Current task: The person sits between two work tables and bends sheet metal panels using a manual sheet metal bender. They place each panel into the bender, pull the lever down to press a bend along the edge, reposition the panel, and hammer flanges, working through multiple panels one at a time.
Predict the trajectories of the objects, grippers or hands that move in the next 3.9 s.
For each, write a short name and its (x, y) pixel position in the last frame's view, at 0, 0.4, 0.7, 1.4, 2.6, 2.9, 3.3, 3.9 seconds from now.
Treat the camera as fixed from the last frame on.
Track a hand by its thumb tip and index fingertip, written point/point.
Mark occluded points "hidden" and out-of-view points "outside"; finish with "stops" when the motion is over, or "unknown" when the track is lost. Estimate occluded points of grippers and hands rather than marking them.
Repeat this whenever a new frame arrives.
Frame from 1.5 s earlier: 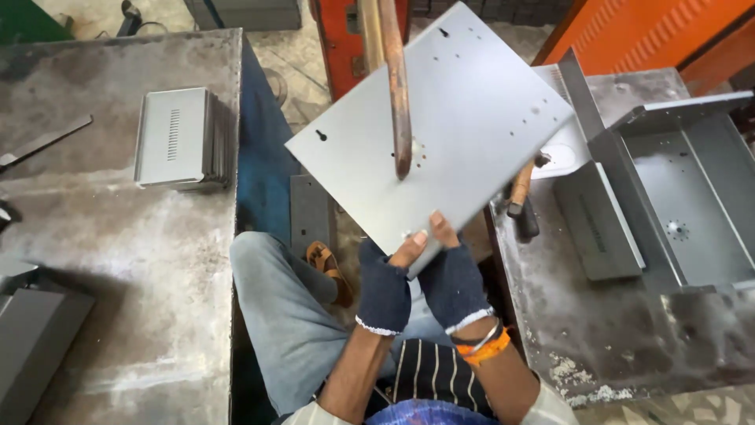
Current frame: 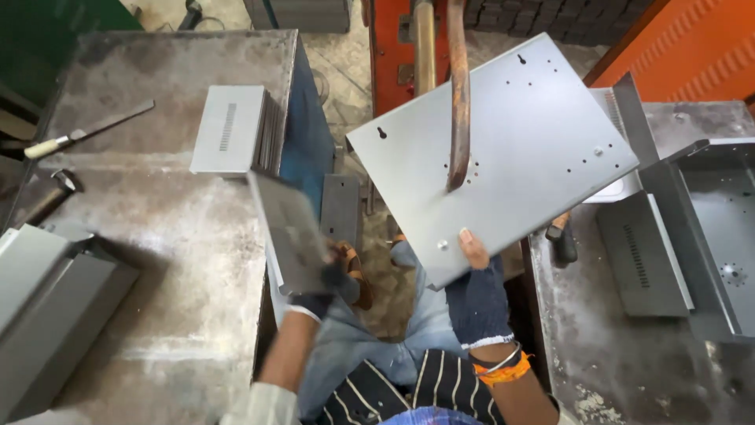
grey sheet metal chassis with holes: (490, 159) (495, 161) (492, 158) (485, 163) (524, 100) (516, 97) (514, 99) (506, 125)
small vented metal end plate: (289, 236) (312, 242) (350, 244) (380, 225) (437, 138) (437, 137) (428, 126) (444, 214)
left hand: (303, 235)/(329, 230) (331, 247)/(367, 237) (345, 242)/(358, 261) (360, 208)/(385, 194) (458, 214)/(403, 137) (455, 206)/(399, 133) (448, 213)/(399, 136) (382, 185)/(351, 155)
right hand: (457, 258)/(481, 232) (471, 249)/(473, 234) (471, 248)/(467, 233) (465, 249)/(466, 234) (492, 164)/(481, 162) (487, 163)/(478, 150) (487, 163)/(475, 157) (509, 209)/(501, 198)

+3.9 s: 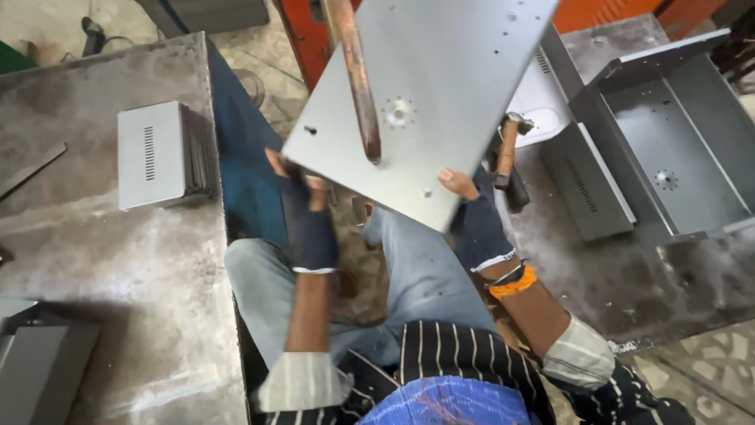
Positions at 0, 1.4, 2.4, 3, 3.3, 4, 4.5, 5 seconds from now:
grey sheet metal chassis with holes: (425, 94) (442, 80) (438, 76) (397, 87) (398, 81) (369, 87) (341, 86) (398, 88)
small vented metal end plate: (366, 198) (433, 182) (454, 182) (400, 192) (404, 186) (368, 194) (337, 190) (388, 192)
left hand: (320, 181)/(283, 157) (347, 160)/(359, 148) (393, 185)/(366, 150) (323, 194)/(315, 170) (319, 192)/(315, 171) (281, 185)/(298, 202) (252, 184)/(270, 187) (312, 179)/(308, 167)
right hand: (445, 176)/(437, 166) (516, 127)/(502, 122) (523, 103)/(493, 102) (473, 126)/(477, 115) (480, 123)/(470, 121) (447, 132)/(438, 129) (413, 125)/(396, 129) (457, 137)/(440, 132)

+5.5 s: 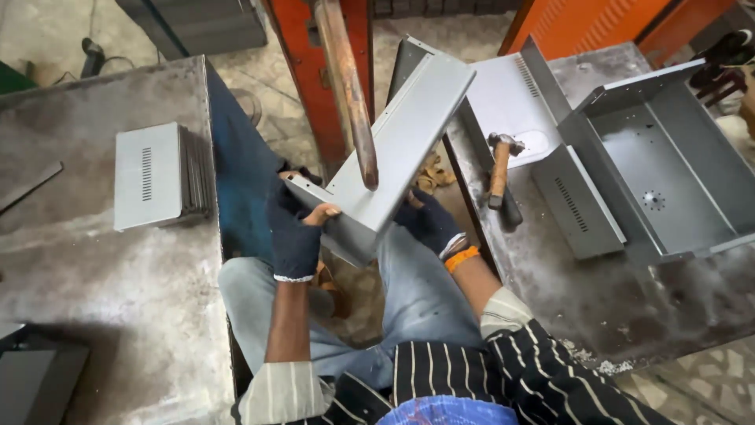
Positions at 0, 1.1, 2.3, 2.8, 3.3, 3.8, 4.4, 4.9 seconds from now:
grey sheet metal chassis with holes: (395, 148) (379, 189) (391, 164) (399, 179) (451, 141) (461, 134) (461, 138) (452, 127)
small vented metal end plate: (330, 224) (349, 254) (335, 229) (325, 205) (351, 187) (356, 187) (361, 191) (350, 178)
wooden-handled ball-peen hammer: (500, 168) (456, 255) (500, 131) (498, 141) (496, 157) (493, 182) stops
left hand: (335, 200)/(305, 178) (344, 197)/(305, 196) (329, 193)/(289, 176) (330, 181)/(304, 153) (362, 192)/(329, 138) (363, 191)/(341, 139) (366, 185)/(346, 143) (344, 162)/(335, 134)
right hand: (412, 191)/(404, 188) (441, 255)/(451, 225) (494, 144)/(509, 129) (421, 121)/(422, 106) (401, 110)/(424, 136) (406, 114)/(437, 126) (406, 114)/(433, 126) (395, 100)/(420, 111)

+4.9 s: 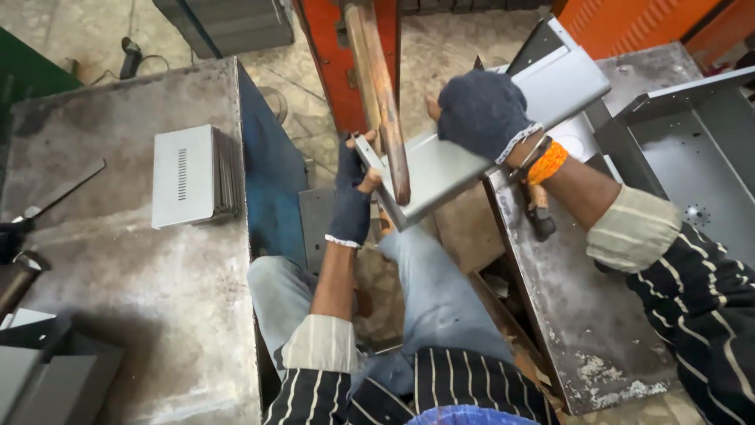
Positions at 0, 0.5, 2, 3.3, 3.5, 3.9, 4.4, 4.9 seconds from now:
grey sheet metal chassis with holes: (490, 136) (494, 145) (272, 168) (276, 178) (278, 174) (285, 142) (291, 145) (289, 196)
small vented metal end plate: (380, 184) (387, 194) (410, 178) (413, 182) (415, 180) (410, 150) (414, 152) (417, 193)
left hand: (375, 167)/(365, 136) (332, 168)/(376, 147) (349, 130)/(326, 149) (348, 136)/(330, 154) (351, 141)/(334, 154) (348, 108)/(332, 114) (355, 117)/(343, 119) (357, 154)/(339, 168)
right hand: (431, 105)/(456, 117) (432, 122)/(458, 139) (399, 199)/(423, 126) (401, 200)/(414, 138) (406, 200)/(414, 157) (414, 135)/(408, 107) (419, 135)/(412, 113) (419, 207)/(430, 146)

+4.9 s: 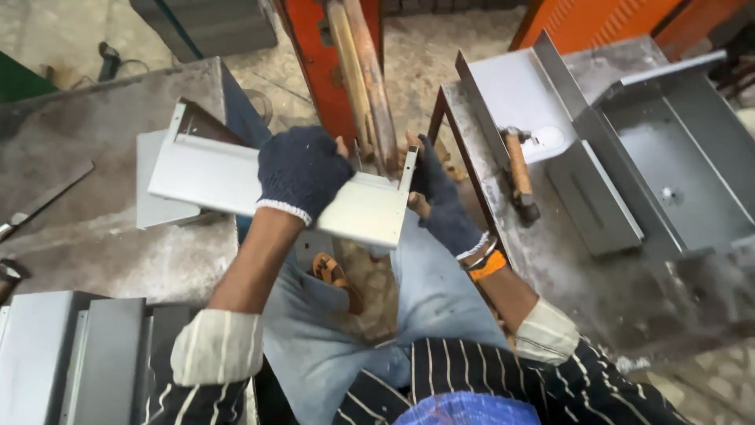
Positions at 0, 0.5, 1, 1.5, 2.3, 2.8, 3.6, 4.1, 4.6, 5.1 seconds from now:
grey sheet metal chassis with holes: (281, 189) (358, 294) outside outside outside stops
small vented metal end plate: (406, 183) (461, 230) outside (687, 140) (694, 155) stops
black-handled flat file: (514, 189) (514, 189) (514, 189) (514, 189) (531, 158) (526, 163) (413, 183) (420, 221) (422, 218) (409, 202)
left hand: (346, 145)/(328, 160) (390, 203)/(370, 226) outside/(719, 262) (505, 229)/(516, 211) (469, 226)/(473, 229) (402, 229)/(395, 202) (359, 102)/(375, 95) (382, 154)/(402, 148) (383, 143)/(403, 137) (354, 113)/(377, 105)
right hand: (408, 193)/(415, 136) (483, 205)/(441, 165) outside (704, 121)/(735, 108) (538, 164)/(541, 154) (528, 174)/(538, 168) (440, 258)/(431, 240) (450, 293)/(426, 301) (444, 281)/(423, 291) (425, 258)/(410, 274)

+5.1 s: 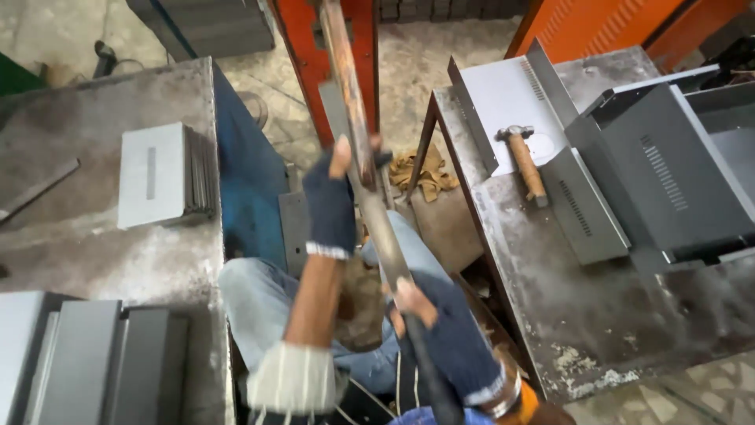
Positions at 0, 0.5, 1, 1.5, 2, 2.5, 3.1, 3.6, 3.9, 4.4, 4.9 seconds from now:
black-handled flat file: (377, 224) (387, 186) (521, 179) (513, 177) (492, 160) (480, 213) stops
grey sheet metal chassis with holes: (19, 354) (19, 354) (19, 354) (19, 354) (19, 354) (19, 354) outside outside hidden (521, 115) (410, 157)
left hand: (335, 137)/(360, 129) (328, 102)/(351, 102) (411, 233)/(404, 223) (394, 242)/(388, 226) (381, 247)/(375, 231) (157, 300)/(101, 287) (115, 345)/outside (94, 345)/(33, 301) (164, 329)/(116, 266) (488, 240)/(476, 227) (401, 246)/(400, 236)
right hand: (401, 279)/(387, 296) (405, 227)/(392, 239) (514, 213)/(517, 223) (503, 190)/(522, 164) (491, 184)/(498, 175) (273, 293)/(274, 282) (259, 297)/(254, 289) (138, 331)/(48, 289) (204, 302)/(184, 227) (510, 211)/(490, 218) (428, 232)/(413, 222)

